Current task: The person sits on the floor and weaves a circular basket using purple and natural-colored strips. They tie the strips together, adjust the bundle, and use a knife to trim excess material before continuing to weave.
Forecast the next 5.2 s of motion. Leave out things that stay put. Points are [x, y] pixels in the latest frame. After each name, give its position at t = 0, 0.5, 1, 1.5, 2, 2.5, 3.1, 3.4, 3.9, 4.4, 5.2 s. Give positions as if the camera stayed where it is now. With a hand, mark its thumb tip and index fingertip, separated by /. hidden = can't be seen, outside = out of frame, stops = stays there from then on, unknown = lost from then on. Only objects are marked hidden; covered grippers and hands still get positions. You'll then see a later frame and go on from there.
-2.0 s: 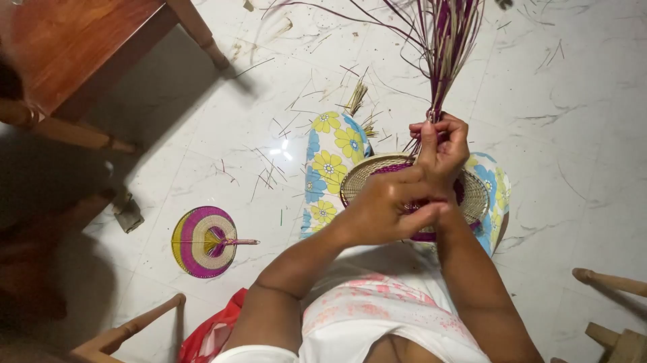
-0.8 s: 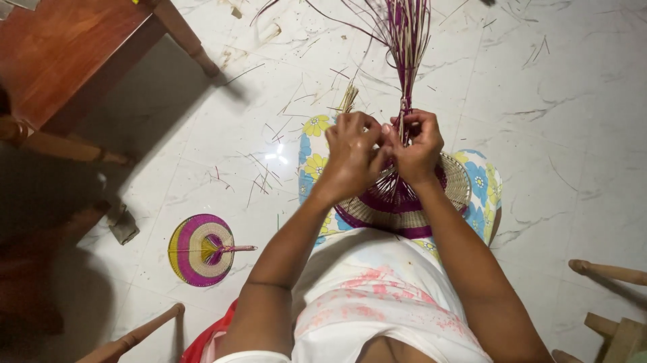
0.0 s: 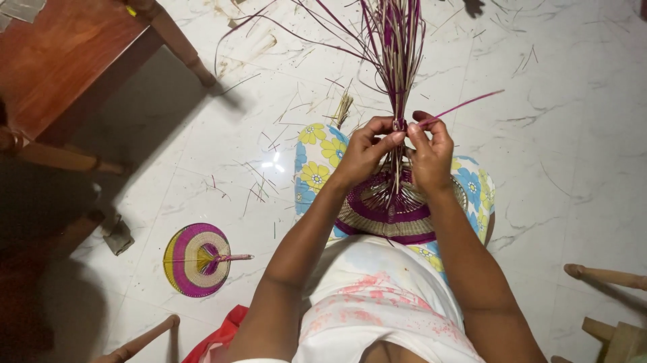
purple and natural woven fan with long loose strips: [397, 186] [395, 184] [395, 185] [398, 185] [395, 186] [401, 185] [402, 189] [405, 187] [413, 190] [413, 185] [409, 185]
left hand: [404, 136]/[406, 125] [396, 127]/[398, 125] [400, 131]/[401, 122] [402, 134]/[403, 127] [398, 133]/[401, 127] [407, 134]/[408, 131] [414, 138]/[413, 130] [413, 141]/[412, 132] [430, 134]/[429, 128] [423, 134]/[414, 121] [421, 136]/[418, 120]
right hand: [412, 127]/[417, 126] [527, 102]/[583, 95] [406, 128]/[406, 131] [478, 96]/[482, 100] [411, 130]/[405, 125] [520, 99]/[516, 96] [422, 137]/[429, 140] [479, 124]/[489, 130] [435, 133]/[435, 133] [465, 106]/[473, 105] [428, 103]/[436, 99]

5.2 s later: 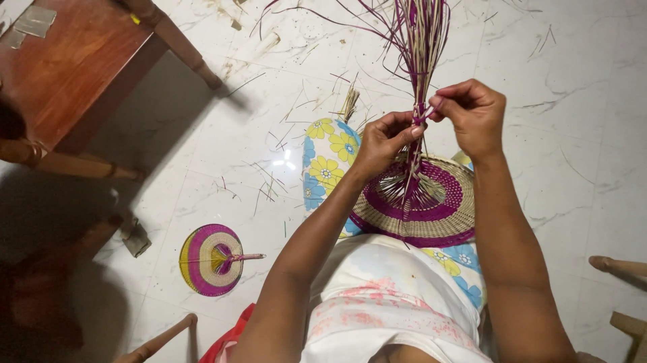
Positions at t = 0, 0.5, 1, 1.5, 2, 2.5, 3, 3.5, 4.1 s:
purple and natural woven fan with long loose strips: [412, 184] [408, 183] [406, 184] [401, 186] [398, 186] [400, 186] [398, 185] stops
left hand: [423, 132]/[420, 116] [409, 128]/[407, 114] [403, 134]/[402, 128] [396, 147]/[392, 142] [403, 146]/[400, 139] [399, 133]/[391, 104] [401, 138]/[394, 115] stops
right hand: [430, 97]/[438, 93] [416, 109]/[424, 105] [416, 118]/[421, 114] [402, 143]/[416, 140] [401, 137]/[405, 139] [409, 127]/[414, 126] [412, 123]/[414, 126] [413, 121]/[416, 123] [395, 144]/[406, 133]

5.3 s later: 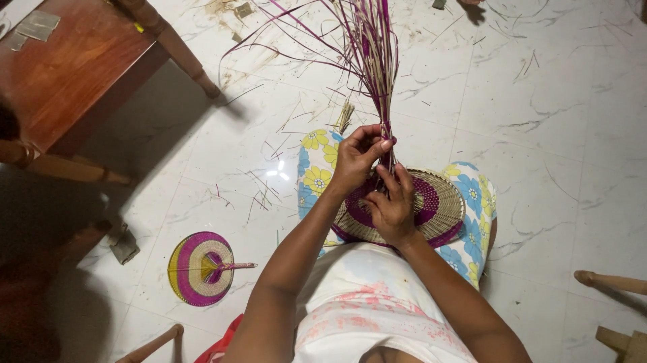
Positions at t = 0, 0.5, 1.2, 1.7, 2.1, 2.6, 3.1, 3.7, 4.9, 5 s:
purple and natural woven fan with long loose strips: [400, 192] [403, 192] [400, 193] [397, 199] [421, 163] [410, 190] [409, 185] hidden [495, 238] [495, 238]
left hand: [393, 143]/[387, 128] [395, 144]/[385, 129] [389, 139]/[377, 127] [413, 167]/[398, 148] [422, 169]/[406, 143] [434, 170]/[432, 154] [415, 170]/[415, 164] [347, 183]/[337, 170] [361, 196]/[347, 169] [360, 195]/[347, 169]
right hand: [359, 197]/[369, 195] [360, 200]/[371, 199] [370, 197]/[372, 202] [405, 154]/[417, 133] [446, 136]/[453, 120] [472, 141]/[467, 134] [467, 147]/[457, 139] unknown

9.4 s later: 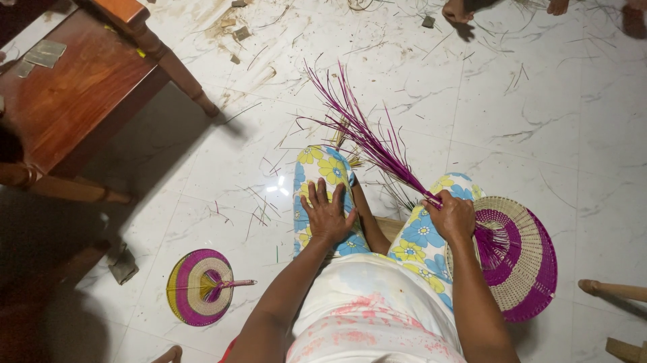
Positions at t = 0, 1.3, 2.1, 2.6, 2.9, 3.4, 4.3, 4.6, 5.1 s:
purple and natural woven fan with long loose strips: [490, 248] [491, 249] [493, 246] [486, 228] [451, 193] [549, 208] [504, 224] [480, 197] [459, 177]
left hand: [357, 211]/[342, 185] [357, 211]/[342, 184] [357, 209]/[343, 184] [395, 210]/[393, 202] [382, 234]/[375, 227] [415, 249]/[407, 251] [358, 218]/[358, 200] [362, 212]/[343, 179] [357, 205]/[343, 177]
right hand: [425, 203]/[437, 202] [423, 203]/[437, 202] [423, 206]/[436, 209] [406, 221]/[412, 213] [371, 254]/[382, 256] [455, 210]/[441, 214] [434, 207]/[422, 216] [414, 204]/[406, 214] [409, 201]/[399, 212]

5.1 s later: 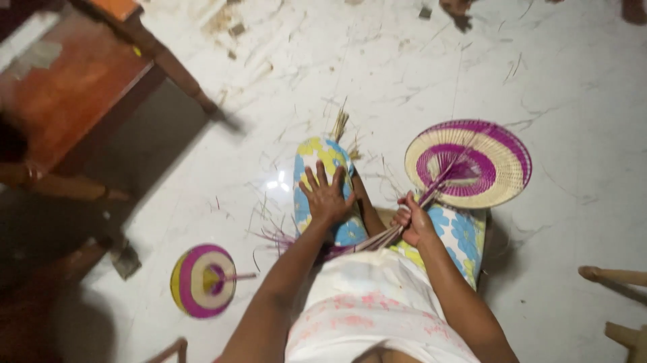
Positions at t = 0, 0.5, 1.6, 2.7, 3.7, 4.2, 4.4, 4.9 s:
purple and natural woven fan with long loose strips: [458, 169] [504, 186] [528, 176] [527, 149] [515, 182] [516, 172] [515, 168] [489, 127]
left hand: [357, 200]/[342, 172] [406, 224]/[402, 228] [420, 218]/[414, 223] [421, 197]/[414, 203] [413, 210]/[408, 208] [417, 218]/[409, 224] [413, 222]/[405, 226] [408, 197]/[410, 210]
right hand: [409, 195]/[399, 206] [426, 189]/[412, 206] [468, 185]/[451, 192] [473, 157]/[455, 169] [461, 171]/[444, 188] [460, 180]/[443, 201] [458, 180]/[441, 202] [448, 182]/[430, 167]

